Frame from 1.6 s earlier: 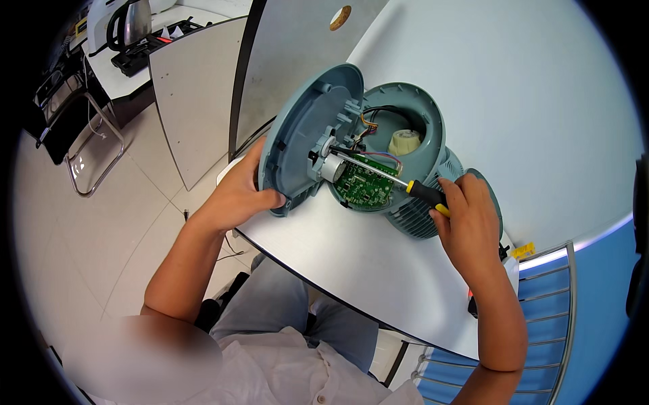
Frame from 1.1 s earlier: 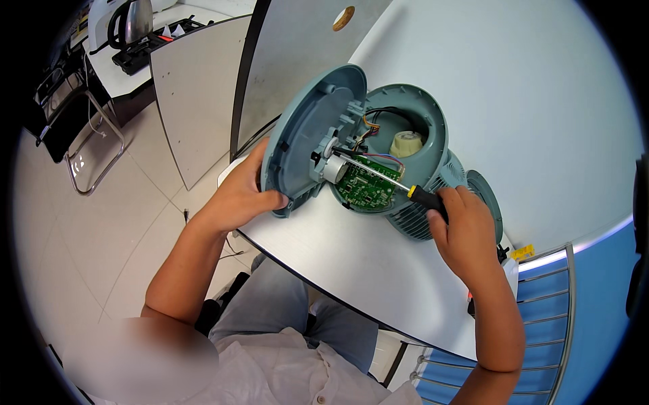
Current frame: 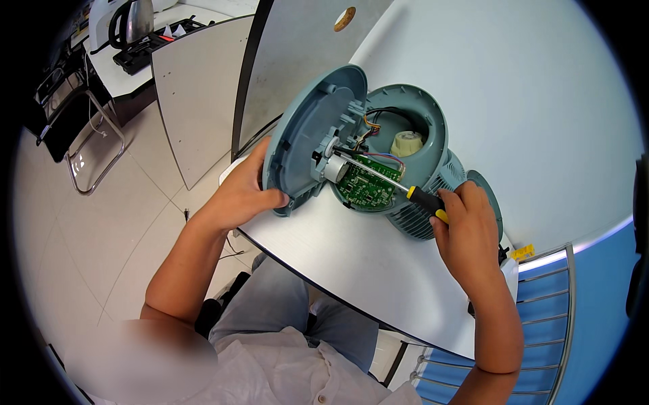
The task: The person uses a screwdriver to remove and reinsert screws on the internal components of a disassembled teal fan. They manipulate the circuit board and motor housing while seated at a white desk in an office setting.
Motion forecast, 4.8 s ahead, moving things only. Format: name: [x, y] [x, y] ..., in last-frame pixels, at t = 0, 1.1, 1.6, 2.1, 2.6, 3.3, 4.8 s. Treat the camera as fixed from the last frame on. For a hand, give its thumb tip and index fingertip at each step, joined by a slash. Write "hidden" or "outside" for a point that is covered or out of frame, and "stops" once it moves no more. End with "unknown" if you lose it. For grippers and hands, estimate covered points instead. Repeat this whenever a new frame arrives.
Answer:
black and yellow screwdriver: [412, 192] [412, 192] [414, 189] [412, 193] [415, 189] [413, 195] [432, 312]
left hand: [287, 197]/[290, 136] [286, 197]/[291, 138] [285, 197]/[291, 139] [285, 196]/[291, 138] [285, 198]/[290, 135] [288, 198]/[289, 137] [411, 265]/[406, 263]
right hand: [439, 219]/[444, 200] [435, 219]/[441, 198] [443, 218]/[447, 193] [440, 220]/[449, 202] [437, 216]/[446, 195] [437, 222]/[448, 207] [431, 328]/[440, 322]

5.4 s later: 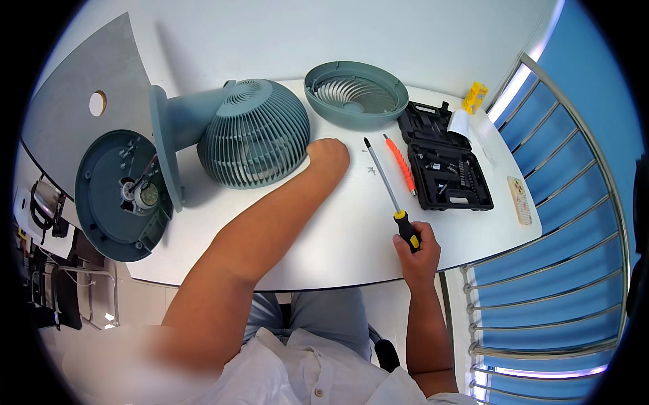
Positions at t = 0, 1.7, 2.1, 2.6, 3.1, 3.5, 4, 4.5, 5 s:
black and yellow screwdriver: [400, 215] [336, 207] stops
small white plastic ring: [129, 190] hidden [133, 190] [130, 190] [130, 190] [130, 192] [135, 181] [140, 183] [134, 182]
left hand: [333, 157]/[332, 159] [152, 240]/[137, 224] [153, 240]/[140, 225] [147, 242]/[133, 230] [139, 241]/[128, 227] [129, 238]/[119, 223] [120, 236]/[115, 223] [120, 234]/[115, 220] [117, 238]/[113, 226]
right hand: [395, 237]/[408, 229] [142, 199]/[133, 176] [148, 198]/[145, 177] [146, 197]/[144, 180] [145, 197]/[139, 179] [147, 195]/[141, 177] [152, 186]/[142, 170] [159, 185]/[146, 167] [149, 187]/[136, 160]

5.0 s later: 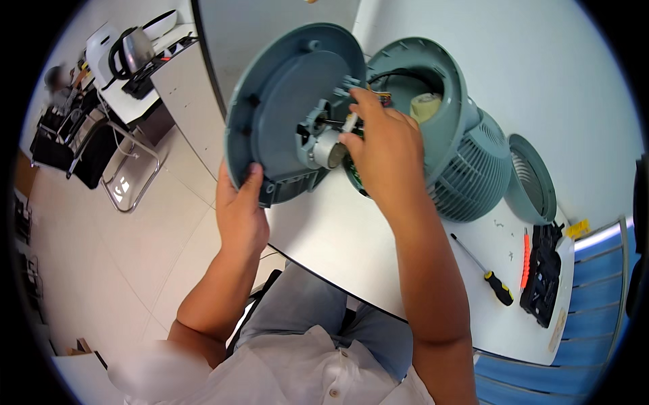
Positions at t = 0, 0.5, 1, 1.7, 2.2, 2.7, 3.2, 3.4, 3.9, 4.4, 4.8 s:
round teal fan base cover: [294, 113] [287, 117] [296, 120] [315, 113] [310, 118] [302, 110] [304, 111] [307, 109] [305, 116] [296, 118] [300, 124]
small white plastic ring: [350, 124] [341, 118] [353, 124] [354, 118] [337, 120] [334, 111] [337, 115] [340, 114] [331, 117] [326, 124] [326, 124]
left hand: [252, 164]/[247, 141] [256, 173]/[249, 147] [280, 178]/[270, 152] [303, 174]/[293, 141] [299, 178]/[287, 147] [290, 158]/[283, 130] [297, 166]/[284, 134] [304, 164]/[286, 133] [303, 174]/[280, 141] [278, 170]/[273, 144] [277, 184]/[268, 155]
right hand: [346, 137]/[353, 95] [347, 124]/[348, 108] [351, 141]/[359, 117] [359, 132]/[369, 111] [341, 136]/[351, 115] [340, 127]/[344, 104] [347, 130]/[347, 107] [352, 126]/[351, 105] [345, 136]/[346, 103] [369, 138]/[371, 102] [437, 163]/[377, 137]

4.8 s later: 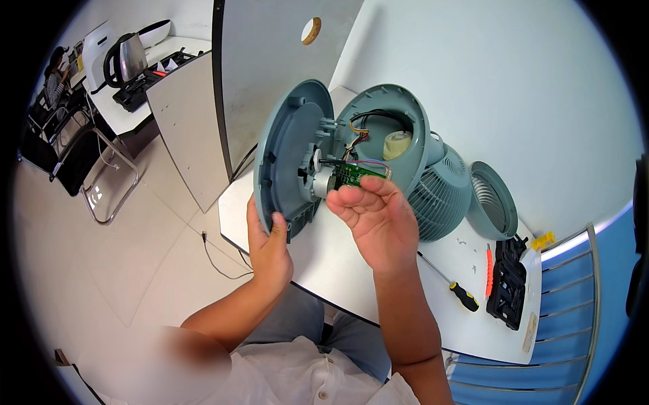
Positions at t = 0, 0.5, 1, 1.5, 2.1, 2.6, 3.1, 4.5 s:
round teal fan base cover: [295, 159] [294, 162] [283, 154] [279, 151] [282, 154] [293, 154] [307, 157] [310, 161]
small white plastic ring: [316, 160] [316, 160] [310, 160] [308, 159] [309, 160] [319, 161] [336, 165] [332, 166]
left hand: [276, 209]/[265, 183] [279, 217]/[268, 191] [257, 212]/[258, 193] [250, 209]/[250, 190] [258, 213]/[260, 195] [271, 212]/[267, 193] [288, 215]/[284, 197] [294, 220]/[287, 197]
right hand: [406, 197]/[361, 177] [363, 201]/[351, 188] [320, 184]/[331, 164] [315, 176]/[325, 149] [312, 174]/[319, 150] [319, 176]/[326, 150] [329, 179]/[341, 160] [325, 180]/[337, 159]

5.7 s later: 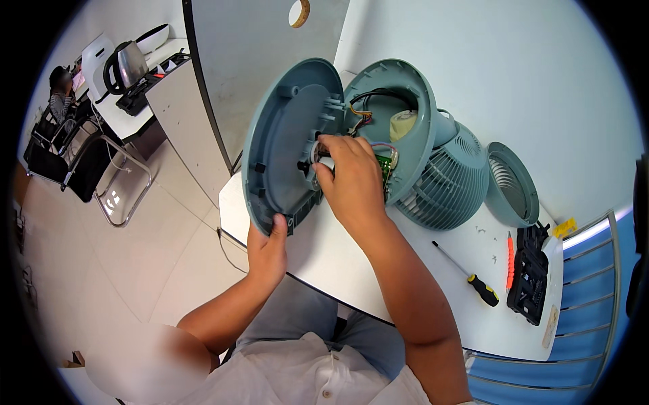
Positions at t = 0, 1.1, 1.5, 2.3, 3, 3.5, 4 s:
left hand: [274, 214]/[269, 190] [260, 213]/[255, 190] [264, 213]/[258, 191] [262, 207]/[251, 186] [275, 212]/[253, 185] [296, 225]/[270, 188] [301, 293]/[297, 264]
right hand: [318, 167]/[322, 139] [306, 169]/[330, 109] [343, 160]/[332, 117] [473, 285]/[484, 272] [472, 225]/[476, 220] [479, 222]/[477, 221] [473, 236]/[475, 234]

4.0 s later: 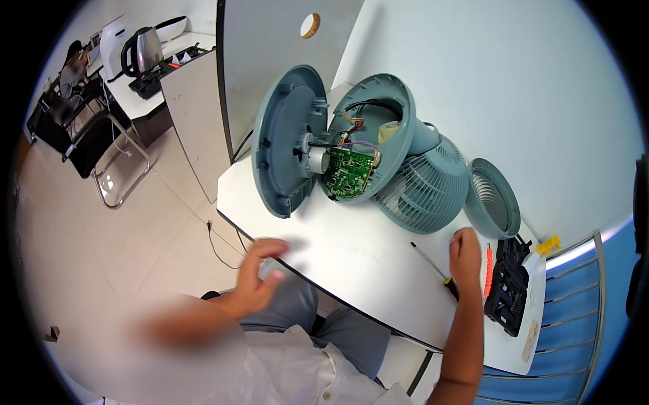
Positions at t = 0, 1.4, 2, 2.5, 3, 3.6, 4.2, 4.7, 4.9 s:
black and yellow screwdriver: [447, 280] [447, 280] [447, 280] [446, 284] [413, 310] [411, 312] [410, 313] [419, 322] [417, 325]
small metal screw: hidden hidden hidden hidden [356, 271] [352, 276] [352, 279] [354, 286] [355, 286]
left hand: [286, 272]/[285, 245] [364, 295]/[370, 294] [358, 285]/[365, 285] [341, 252]/[346, 264] [350, 264]/[349, 277] [349, 267]/[353, 280] [349, 269]/[351, 282] [352, 279]/[351, 286] [353, 277]/[351, 287]
right hand: [453, 243]/[455, 241] [367, 294]/[367, 294] [367, 300]/[367, 295] [451, 300]/[461, 287] [419, 324]/[430, 310] [417, 325]/[428, 311] [415, 326]/[427, 310] [430, 337]/[442, 321] [427, 337]/[439, 326]

